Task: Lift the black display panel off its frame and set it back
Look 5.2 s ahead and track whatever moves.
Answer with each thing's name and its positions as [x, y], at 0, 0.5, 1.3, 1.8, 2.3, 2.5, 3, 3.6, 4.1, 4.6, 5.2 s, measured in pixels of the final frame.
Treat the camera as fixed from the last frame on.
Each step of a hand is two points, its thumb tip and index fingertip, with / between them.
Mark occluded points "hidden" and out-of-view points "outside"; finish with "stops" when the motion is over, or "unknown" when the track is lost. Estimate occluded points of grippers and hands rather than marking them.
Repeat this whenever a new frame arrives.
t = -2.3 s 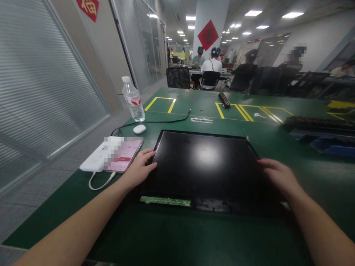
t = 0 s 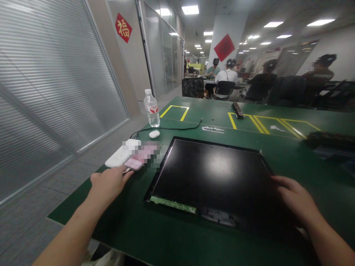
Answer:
left hand: [131, 170]/[128, 175] [131, 171]/[131, 175] [131, 176]/[131, 178] [109, 170]/[118, 159] [113, 170]/[126, 165] [118, 171]/[125, 165] [111, 158]/[115, 155] [113, 177]/[119, 164] [116, 149]/[115, 147] [126, 141]/[121, 142] [126, 139]/[126, 139]

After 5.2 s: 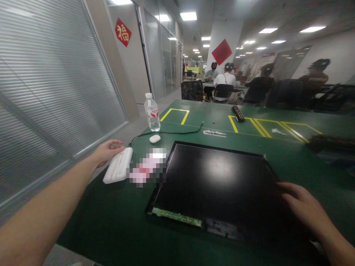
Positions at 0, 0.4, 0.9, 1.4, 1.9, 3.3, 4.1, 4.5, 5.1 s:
white power bank with short cable: [119, 166] [120, 165] [127, 166] stops
left hand: [126, 145]/[125, 144] [128, 146]/[126, 144] [145, 146]/[140, 144] [163, 165]/[164, 156] [172, 176]/[175, 168] [175, 167]/[175, 156] [174, 166]/[170, 154] [180, 171]/[177, 158] [178, 170]/[178, 153]
right hand: [284, 192]/[277, 186] [282, 192]/[275, 185] [284, 192]/[275, 185] [283, 192]/[275, 185] [285, 193]/[280, 184] [291, 190]/[287, 190] [288, 192]/[283, 189] [289, 191]/[282, 189] [284, 190]/[279, 182]

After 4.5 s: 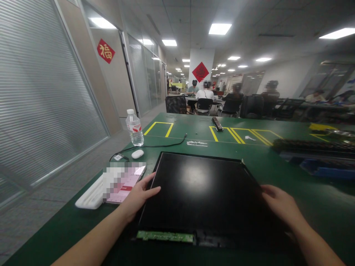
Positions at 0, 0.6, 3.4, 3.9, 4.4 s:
black display panel: [202, 191] [202, 193] hidden [281, 176] [280, 176]
left hand: [162, 186]/[161, 172] [160, 185]/[161, 167] [163, 202]/[170, 194] stops

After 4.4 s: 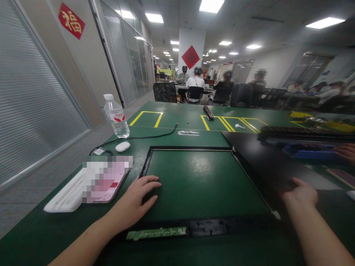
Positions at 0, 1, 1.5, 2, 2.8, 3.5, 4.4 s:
black display panel: [267, 160] [268, 160] [267, 160] [241, 158] [212, 171] [187, 176] [182, 177]
left hand: [155, 195]/[162, 187] [155, 196]/[163, 187] [155, 196]/[163, 187] [155, 187]/[159, 171] [133, 169]/[147, 161] [127, 168]/[135, 152] [137, 175]/[132, 157]
right hand: [288, 181]/[297, 177] [289, 179]/[297, 174] [288, 174]/[295, 168] [289, 179]/[294, 173] unknown

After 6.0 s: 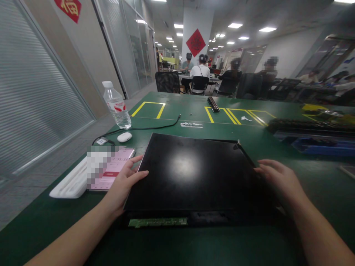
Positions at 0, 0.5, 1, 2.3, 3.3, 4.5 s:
left hand: [152, 171]/[146, 156] [153, 171]/[147, 157] [156, 172]/[148, 156] [148, 170]/[147, 156] [152, 166]/[149, 154] [150, 176]/[151, 166]

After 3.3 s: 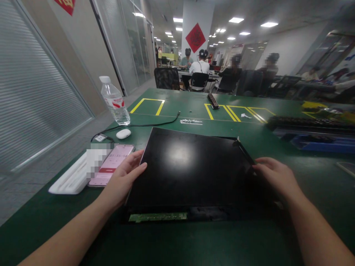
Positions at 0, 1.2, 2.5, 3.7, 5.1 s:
left hand: [152, 162]/[148, 151] [150, 172]/[151, 163] [149, 174]/[150, 162] [150, 176]/[154, 164] [145, 164]/[148, 150]

